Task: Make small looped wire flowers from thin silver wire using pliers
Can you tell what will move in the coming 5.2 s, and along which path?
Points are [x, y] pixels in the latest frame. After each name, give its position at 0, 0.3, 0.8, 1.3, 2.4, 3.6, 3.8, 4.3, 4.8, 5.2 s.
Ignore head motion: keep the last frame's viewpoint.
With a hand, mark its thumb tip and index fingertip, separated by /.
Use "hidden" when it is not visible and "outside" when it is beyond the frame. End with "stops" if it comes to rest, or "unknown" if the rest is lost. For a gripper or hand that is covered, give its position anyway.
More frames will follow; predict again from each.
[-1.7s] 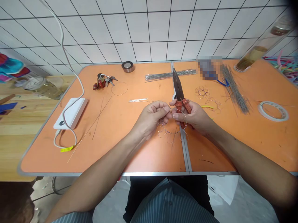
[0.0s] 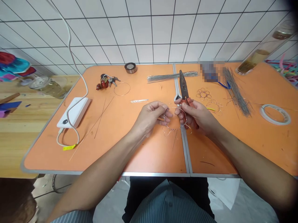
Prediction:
red-handled pliers: [185, 97] [187, 98] [184, 101] [183, 101] [190, 98] [178, 106] [175, 111] [181, 120] stops
looped silver wire flower: [173, 123] [173, 123] [175, 127] [176, 127] [178, 124] [162, 107] [162, 105] [167, 106] [172, 108] [173, 111]
left hand: [170, 105]/[167, 111] [172, 107]/[170, 113] [174, 110]/[172, 115] [171, 111]/[171, 115] [177, 111]/[173, 116] [156, 94]/[155, 97] [155, 94]/[155, 96] [159, 98]/[158, 100] [165, 104]/[164, 102] [167, 107]/[166, 105]
right hand: [179, 105]/[176, 103] [175, 111]/[177, 103] [172, 118]/[175, 106] [173, 114]/[175, 106] [181, 101]/[180, 103] [182, 114]/[177, 107] [179, 117]/[175, 112] [179, 109]/[177, 98] [183, 103]/[182, 99] [184, 104]/[184, 99]

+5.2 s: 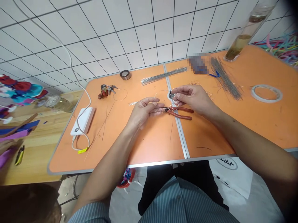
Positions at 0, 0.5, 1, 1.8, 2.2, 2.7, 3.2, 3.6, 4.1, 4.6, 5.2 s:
looped silver wire flower: [165, 105] [169, 105] [169, 105] [171, 105] [169, 111] [171, 111] [163, 106] [168, 108] [166, 108] [165, 109] [163, 106]
left hand: [159, 103]/[158, 101] [163, 104]/[160, 104] [161, 103]/[159, 103] [166, 105]/[163, 104] [169, 105]/[169, 108] [169, 104]/[173, 112] [163, 100]/[163, 104] [165, 102]/[162, 103] [163, 101]/[162, 100] [161, 101]/[159, 98] [155, 98]/[153, 95]
right hand: [172, 98]/[172, 94] [173, 98]/[173, 95] [172, 94]/[171, 96] [172, 91]/[171, 97] [167, 99]/[170, 106] [169, 102]/[172, 107] [166, 106]/[169, 103] [169, 102]/[172, 102] [166, 103]/[170, 102] [166, 101]/[171, 103] [167, 97]/[171, 102]

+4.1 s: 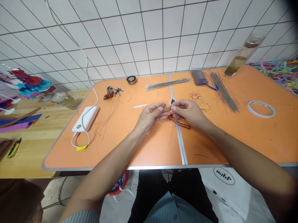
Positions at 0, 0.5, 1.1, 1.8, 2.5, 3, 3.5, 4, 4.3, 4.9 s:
looped silver wire flower: [168, 113] [167, 114] [165, 111] [168, 112] [169, 114] [167, 119] stops
left hand: [166, 106]/[165, 106] [164, 106]/[162, 104] [158, 103]/[157, 101] [161, 105]/[161, 103] [165, 108]/[164, 107] [169, 115]/[167, 117] [169, 116]/[165, 118] stops
right hand: [169, 108]/[172, 108] [169, 106]/[172, 109] [170, 103]/[173, 109] [172, 105]/[176, 107] [171, 110]/[176, 111] [168, 114]/[176, 117] [167, 115]/[174, 117] [168, 116]/[174, 117] [168, 114]/[174, 117] [170, 116]/[175, 117]

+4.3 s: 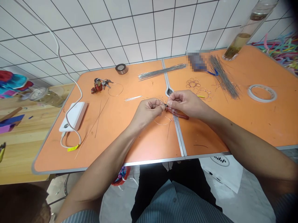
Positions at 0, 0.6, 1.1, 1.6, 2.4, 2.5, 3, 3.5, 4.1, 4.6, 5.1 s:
looped silver wire flower: [164, 111] [165, 112] [167, 114] [168, 117] [167, 115] [167, 115] [167, 114] [166, 113] [165, 112] [165, 113] [165, 115]
left hand: [168, 108]/[162, 110] [166, 109]/[164, 109] [167, 109]/[165, 110] [163, 114]/[164, 114] [166, 114]/[163, 115] [167, 113]/[163, 115] [164, 113]/[163, 112] [164, 110]/[163, 110] [164, 109]/[163, 109] [162, 113]/[162, 113] [163, 115]/[163, 112]
right hand: [164, 105]/[171, 107] [167, 107]/[172, 108] [168, 109]/[172, 110] [168, 110]/[171, 111] [168, 109]/[170, 111] [168, 108]/[170, 110] [167, 107]/[170, 108] [165, 108]/[167, 106] [166, 107]/[169, 107] [170, 106]/[168, 110] [171, 106]/[170, 112]

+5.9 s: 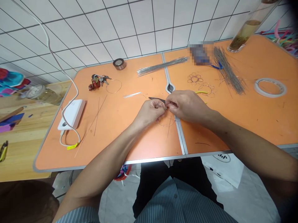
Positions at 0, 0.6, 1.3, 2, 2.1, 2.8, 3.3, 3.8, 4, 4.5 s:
looped silver wire flower: [166, 112] [165, 106] [165, 107] [162, 110] [162, 111] [162, 111] [161, 114] stops
left hand: [164, 112]/[164, 110] [163, 106]/[162, 105] [164, 94]/[163, 101] [164, 97]/[162, 100] [164, 99]/[163, 100] [163, 98]/[163, 98] [164, 97]/[163, 101] [163, 99]/[161, 102] [161, 101]/[160, 102] [161, 101]/[160, 102]
right hand: [174, 104]/[169, 107] [170, 98]/[169, 101] [166, 96]/[169, 101] [166, 97]/[170, 100] [166, 97]/[169, 101] [162, 91]/[169, 102] [164, 99]/[170, 102] [164, 102]/[168, 103] stops

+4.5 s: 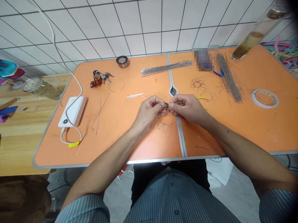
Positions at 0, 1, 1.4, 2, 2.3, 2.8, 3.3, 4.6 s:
right hand: [168, 107]/[172, 109] [166, 101]/[171, 106] [167, 103]/[172, 106] [169, 103]/[174, 106] [168, 103]/[174, 106] [166, 102]/[172, 106] [166, 103]/[172, 106] [169, 106]/[174, 107]

